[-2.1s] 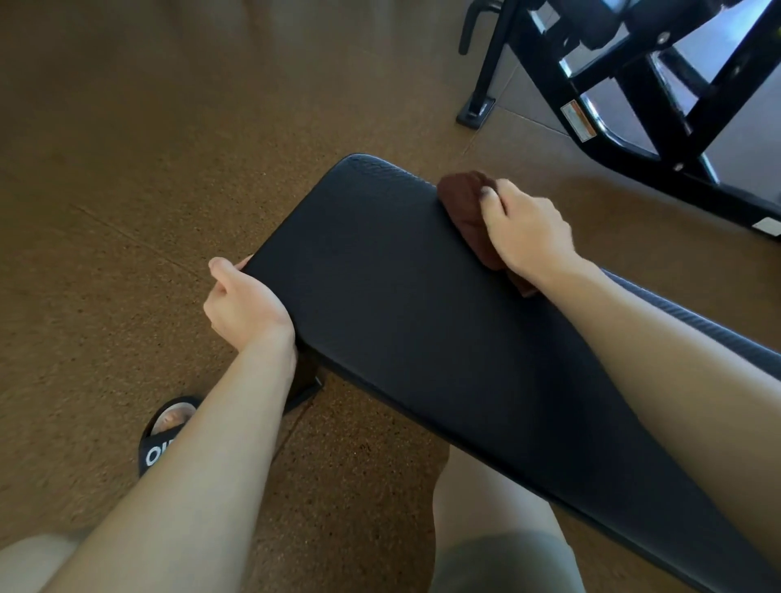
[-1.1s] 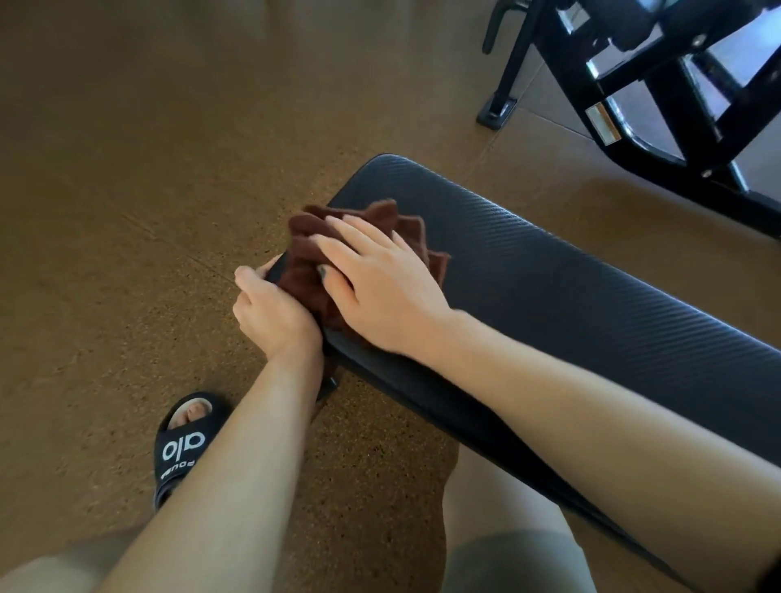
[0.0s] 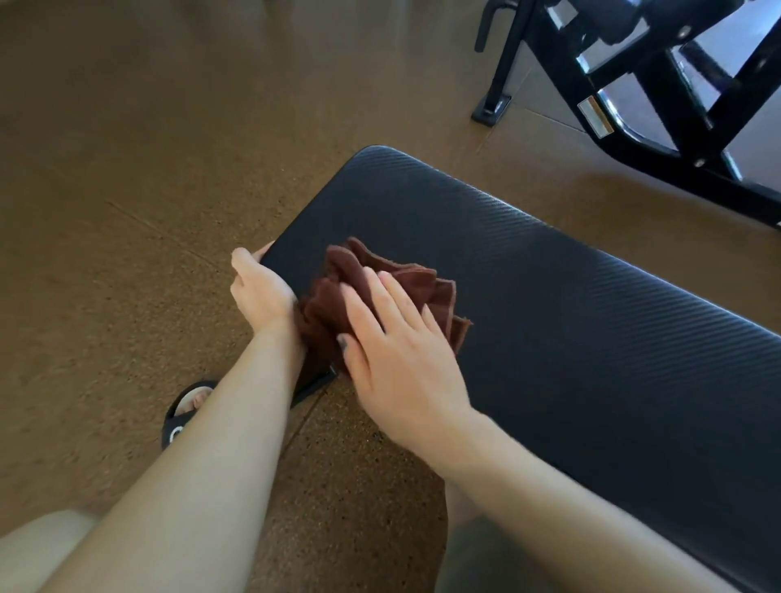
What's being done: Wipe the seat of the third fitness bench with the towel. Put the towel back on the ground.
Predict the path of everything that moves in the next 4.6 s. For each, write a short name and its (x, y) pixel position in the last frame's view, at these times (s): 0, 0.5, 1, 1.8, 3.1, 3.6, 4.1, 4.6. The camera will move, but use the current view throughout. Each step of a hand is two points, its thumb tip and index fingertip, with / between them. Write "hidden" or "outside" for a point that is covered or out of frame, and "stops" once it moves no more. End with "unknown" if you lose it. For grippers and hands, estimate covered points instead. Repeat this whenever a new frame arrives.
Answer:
brown towel: (381, 300) (313, 250) (310, 245) (509, 219) hidden hidden hidden hidden
left hand: (243, 251)/(285, 242) (212, 239)/(279, 246) (211, 251)/(281, 243) (247, 254)/(281, 244) unknown
right hand: (346, 332)/(343, 288) (271, 282)/(272, 243) (273, 254)/(272, 229) (478, 210)/(486, 202) unknown

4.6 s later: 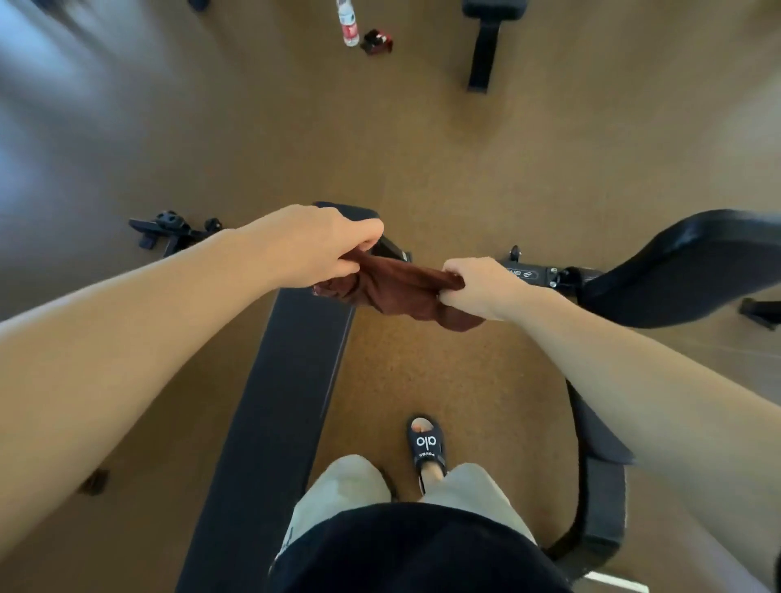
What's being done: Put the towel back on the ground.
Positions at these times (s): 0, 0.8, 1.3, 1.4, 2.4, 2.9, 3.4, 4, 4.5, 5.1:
brown towel: (398, 289) (512, 134) (617, 35) (636, 21) outside outside outside outside outside outside
left hand: (358, 257)/(351, 247) (506, 98)/(491, 110) (635, 36)/(622, 35) (646, 7)/(642, 11) outside outside outside outside outside outside
right hand: (443, 295)/(448, 294) (538, 111)/(536, 134) outside/(616, 33) outside/(631, 23) outside outside outside outside outside outside

